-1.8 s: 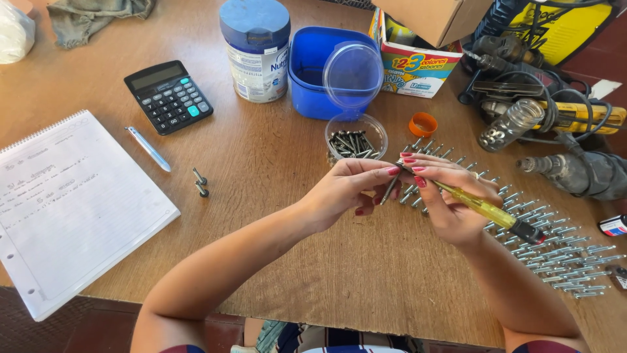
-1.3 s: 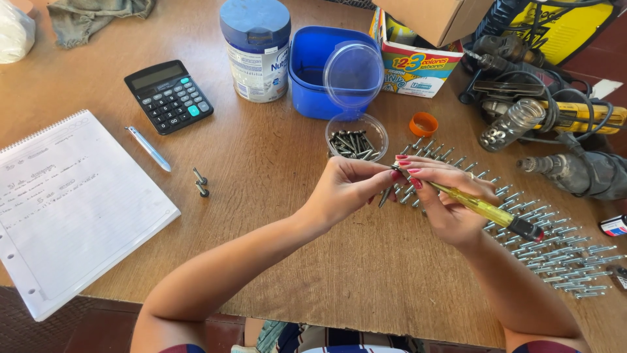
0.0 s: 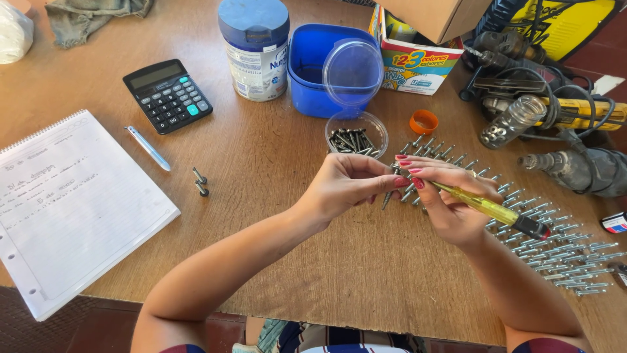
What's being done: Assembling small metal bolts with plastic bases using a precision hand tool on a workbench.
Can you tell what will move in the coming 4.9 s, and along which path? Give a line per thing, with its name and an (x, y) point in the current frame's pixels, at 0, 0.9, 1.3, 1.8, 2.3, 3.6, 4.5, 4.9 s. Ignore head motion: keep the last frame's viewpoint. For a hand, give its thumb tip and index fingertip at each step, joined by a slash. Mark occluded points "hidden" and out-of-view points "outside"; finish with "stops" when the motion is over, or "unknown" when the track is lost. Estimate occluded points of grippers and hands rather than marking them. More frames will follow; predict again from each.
left hand: (401, 180)/(401, 177) (400, 178)/(404, 181) (403, 185)/(397, 188) (394, 177)/(406, 175) (400, 179)/(405, 177) (401, 182)/(395, 184) (399, 185)/(390, 185) (395, 175)/(409, 176)

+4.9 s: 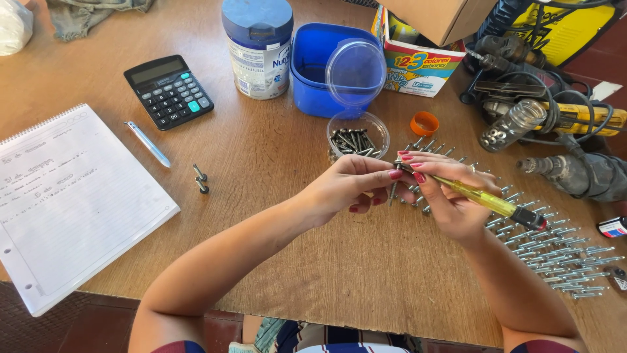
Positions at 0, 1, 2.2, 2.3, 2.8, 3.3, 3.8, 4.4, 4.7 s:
yellow screwdriver with black and red cap: (486, 199) (500, 183) (487, 189) (487, 189) (494, 191) (499, 185) (485, 185) (487, 190) (471, 193)
metal bolt with black washer: (395, 182) (386, 170) (390, 182) (391, 182) (396, 187) (399, 184) (390, 185) stops
left hand: (398, 175)/(412, 177) (398, 170)/(397, 180) (402, 187)/(399, 186) (405, 188)/(401, 186) (406, 187)/(410, 196) (406, 181)/(418, 189) (403, 189)/(403, 189) (403, 184)/(410, 193) (396, 186)/(395, 182)
right hand: (410, 175)/(413, 171) (441, 164)/(446, 149) (411, 174)/(413, 171) (410, 174)/(413, 172) (414, 176)/(418, 174) (422, 173)/(424, 171) (409, 174)/(411, 173) (412, 172)/(414, 173) (405, 172)/(404, 175)

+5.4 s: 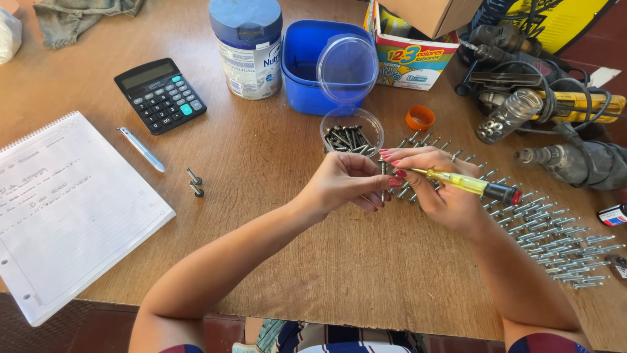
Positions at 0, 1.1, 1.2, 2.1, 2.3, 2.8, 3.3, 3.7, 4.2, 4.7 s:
yellow screwdriver with black and red cap: (464, 182) (486, 160) (480, 153) (506, 164) (517, 167) (486, 180) (377, 214) (367, 223) (377, 195) (395, 186)
metal bolt with black washer: (383, 179) (399, 179) (403, 182) (358, 131) (375, 137) hidden hidden hidden hidden hidden
metal bolt with black washer: (196, 189) (196, 189) (196, 189) (196, 189) (196, 189) (196, 189) (196, 189) (191, 188) (322, 182) (352, 178)
left hand: (392, 181)/(387, 184) (400, 180)/(419, 186) (402, 185)/(421, 190) (359, 134)/(348, 149) (367, 142)/(363, 148) (360, 151)/(347, 158) (186, 181)/(180, 172) (198, 185)/(195, 181) (321, 182)/(318, 179) (355, 184)/(358, 183)
right hand: (400, 166)/(399, 166) (413, 154)/(415, 152) (409, 152)/(409, 150) (446, 141)/(446, 131) (455, 141)/(456, 131) (436, 151)/(437, 141) (335, 209)/(330, 207) (326, 216)/(322, 214) (342, 191)/(331, 185) (363, 175)/(360, 169)

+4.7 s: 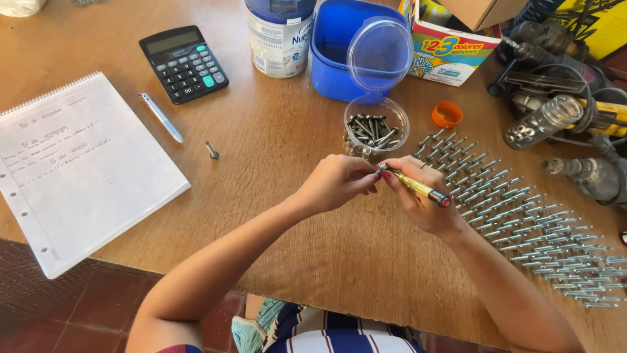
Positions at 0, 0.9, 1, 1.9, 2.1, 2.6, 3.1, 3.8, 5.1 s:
yellow screwdriver with black and red cap: (416, 185) (465, 200) (466, 207) (467, 233) (467, 236) (466, 238) (462, 239) (464, 247) (460, 245)
metal bolt with black washer: (372, 173) (384, 190) (385, 200) (389, 207) stops
left hand: (375, 179)/(377, 178) (389, 189)/(392, 204) (392, 193)/(396, 208) (398, 200)/(403, 213) (399, 202)/(406, 214) (398, 201)/(406, 212) (397, 202)/(405, 213) (397, 206)/(407, 211) (395, 209)/(400, 210)
right hand: (385, 170)/(382, 164) (416, 192)/(420, 187) (412, 196)/(416, 195) (411, 207)/(421, 213) (410, 206)/(421, 213) (410, 207)/(419, 213) stops

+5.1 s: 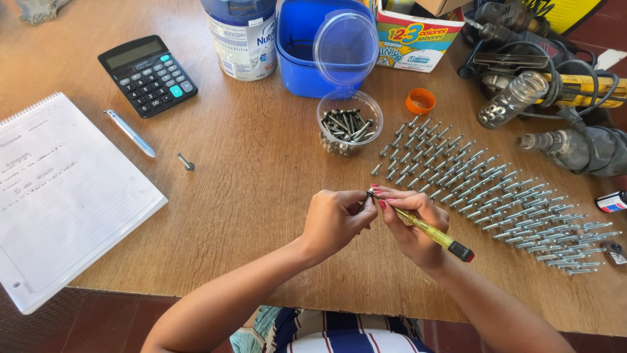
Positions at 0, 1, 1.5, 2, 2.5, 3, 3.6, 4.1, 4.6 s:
yellow screwdriver with black and red cap: (432, 231) (440, 233) (441, 230) (437, 233) (445, 233) stops
left hand: (369, 203)/(374, 203) (375, 197)/(382, 202) (375, 198)/(379, 197) (378, 202)/(380, 194) (379, 200)/(389, 203) (378, 201)/(385, 198) stops

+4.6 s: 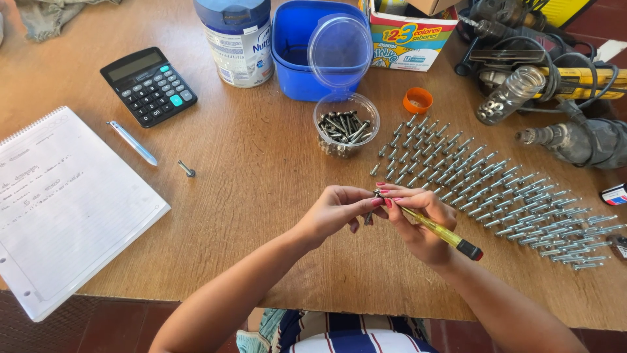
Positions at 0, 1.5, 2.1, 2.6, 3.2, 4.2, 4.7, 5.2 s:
yellow screwdriver with black and red cap: (440, 230) (149, 324) (71, 311) (62, 301) (157, 231) (458, 195) (455, 204) (451, 205)
metal bolt with black washer: (372, 207) (88, 352) outside outside (94, 276) (384, 186) (383, 193) (383, 195)
left hand: (380, 202)/(384, 199) (78, 344)/(99, 325) outside/(33, 344) outside/(34, 341) (87, 266)/(105, 257) (386, 176)/(390, 179) (387, 185)/(390, 184) (388, 189)/(389, 186)
right hand: (382, 202)/(394, 205) outside/(78, 346) outside/(14, 348) (5, 351)/(6, 342) (87, 264)/(92, 255) (402, 175)/(410, 181) (399, 184)/(406, 187) (395, 186)/(404, 189)

